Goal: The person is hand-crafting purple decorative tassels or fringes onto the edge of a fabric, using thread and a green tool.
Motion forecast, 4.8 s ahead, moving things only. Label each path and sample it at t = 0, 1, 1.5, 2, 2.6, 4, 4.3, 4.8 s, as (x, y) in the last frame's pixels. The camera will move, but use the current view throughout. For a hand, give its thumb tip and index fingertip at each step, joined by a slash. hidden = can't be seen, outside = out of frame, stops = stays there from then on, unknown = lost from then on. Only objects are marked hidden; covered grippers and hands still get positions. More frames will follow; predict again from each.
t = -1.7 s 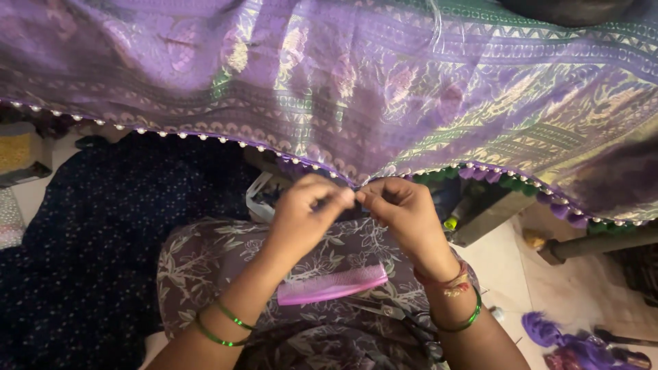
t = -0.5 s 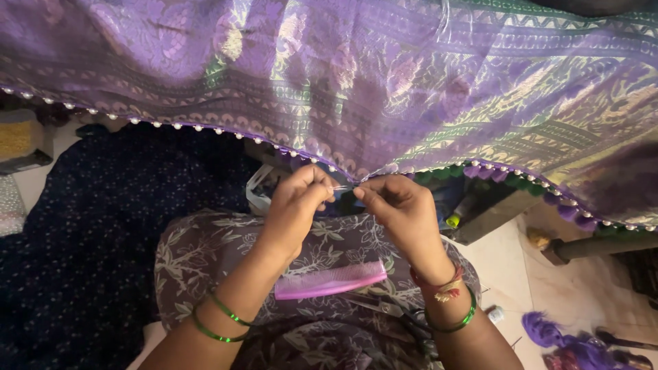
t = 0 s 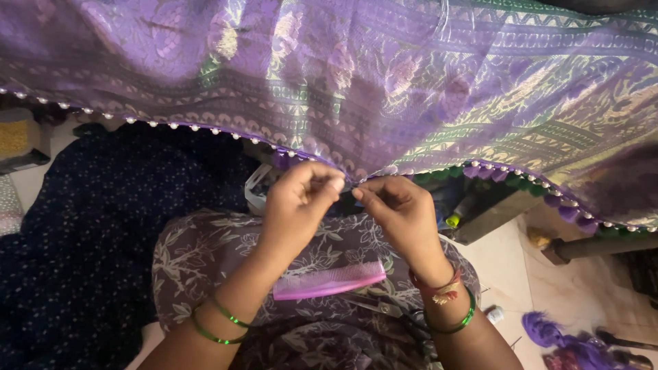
left hand: (338, 180)/(337, 177) (349, 205)/(346, 203) (351, 216)/(349, 214) (362, 214)/(361, 207) (359, 212)/(356, 209) (352, 203)/(346, 201) (346, 194)/(344, 194) (362, 208)/(365, 198)
right hand: (359, 195)/(361, 192) (365, 196)/(373, 192) (379, 205)/(379, 196) (386, 216)/(372, 199) (374, 212)/(366, 196) (387, 212)/(373, 198) (387, 213)/(369, 201) (383, 211)/(378, 202)

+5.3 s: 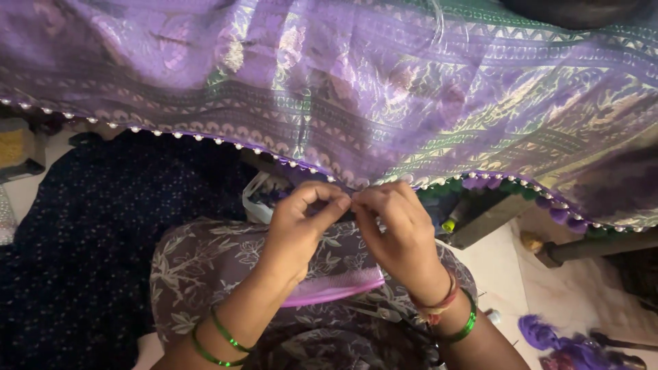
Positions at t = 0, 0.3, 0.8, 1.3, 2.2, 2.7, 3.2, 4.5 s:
green thread tassel bunch: (347, 214) (346, 219) (343, 229) (350, 209) (341, 213) (350, 223) (343, 213) (348, 217)
purple patterned saree with beaded edge: (344, 98) (345, 96) (343, 99) (345, 98) (345, 101) (338, 100) (341, 99) (343, 116)
left hand: (347, 204)/(346, 201) (343, 206)/(337, 201) (352, 215)/(347, 207) (352, 213)/(346, 207) (333, 193)/(328, 194) (333, 208)/(328, 209) (329, 206)/(322, 209) (332, 219)/(331, 218)
right hand: (361, 204)/(362, 191) (362, 209)/(351, 190) (372, 215)/(366, 203) (384, 209)/(392, 201) (377, 207)/(382, 207) (361, 214)/(358, 192) (382, 209)/(386, 198) (360, 222)/(360, 207)

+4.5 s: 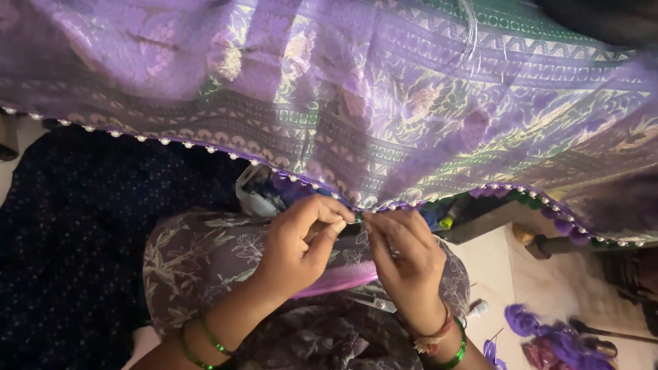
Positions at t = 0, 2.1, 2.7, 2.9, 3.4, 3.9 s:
metal scissors with black handles: (387, 305) hidden (400, 281) (399, 279) (402, 285) (396, 294)

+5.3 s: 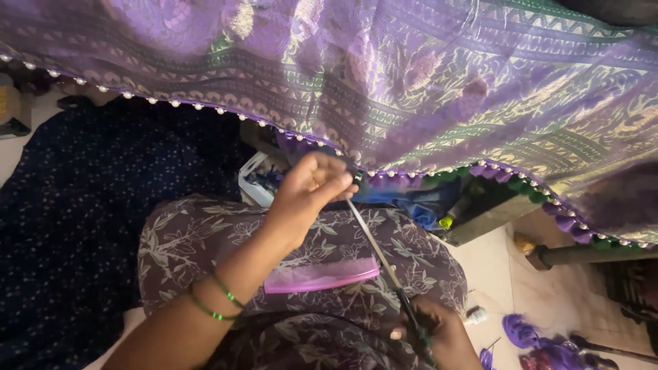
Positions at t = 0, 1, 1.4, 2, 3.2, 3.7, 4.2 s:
metal scissors with black handles: (394, 280) (468, 273) (453, 261) (471, 266) (455, 255) (457, 256) (473, 243)
green thread tassel bunch: (355, 181) (365, 180) (369, 180) (367, 172) (334, 243) (336, 243) (360, 198)
purple patterned saree with beaded edge: (358, 82) (377, 80) (384, 84) (384, 84) (369, 88) (370, 88) (363, 77)
left hand: (344, 179)/(343, 174) (373, 176)/(377, 177) (370, 189)/(377, 191) (377, 187)/(369, 155) (356, 209)/(365, 217) (357, 210)/(374, 213) (364, 181)/(373, 178)
right hand: (395, 335)/(406, 323) (467, 328)/(482, 320) (454, 316)/(469, 294) (466, 307)/(495, 292) (469, 289)/(493, 276) (474, 289)/(491, 278) (479, 288)/(500, 271)

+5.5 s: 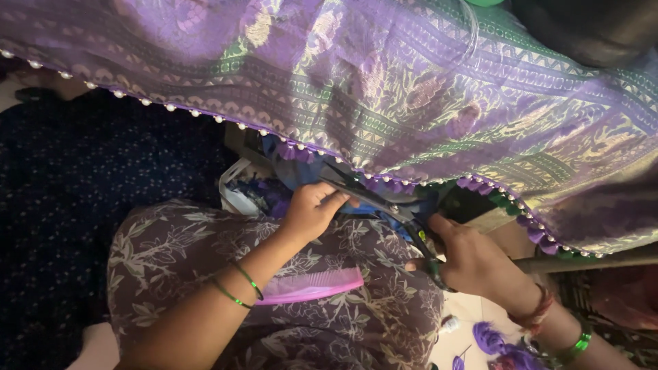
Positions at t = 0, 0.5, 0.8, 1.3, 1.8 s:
metal scissors with black handles: (397, 212) (413, 261) hidden hidden hidden
green thread tassel bunch: (345, 193) (319, 203) (304, 209) (284, 219) hidden
left hand: (349, 193)/(356, 196) (312, 191)/(321, 195) (297, 191)/(308, 194) (273, 206)/(281, 202) (331, 200)/(327, 180)
right hand: (411, 264)/(435, 234) (410, 299)/(418, 272) (385, 332)/(380, 323) (306, 248)/(298, 241) (344, 244)/(346, 245)

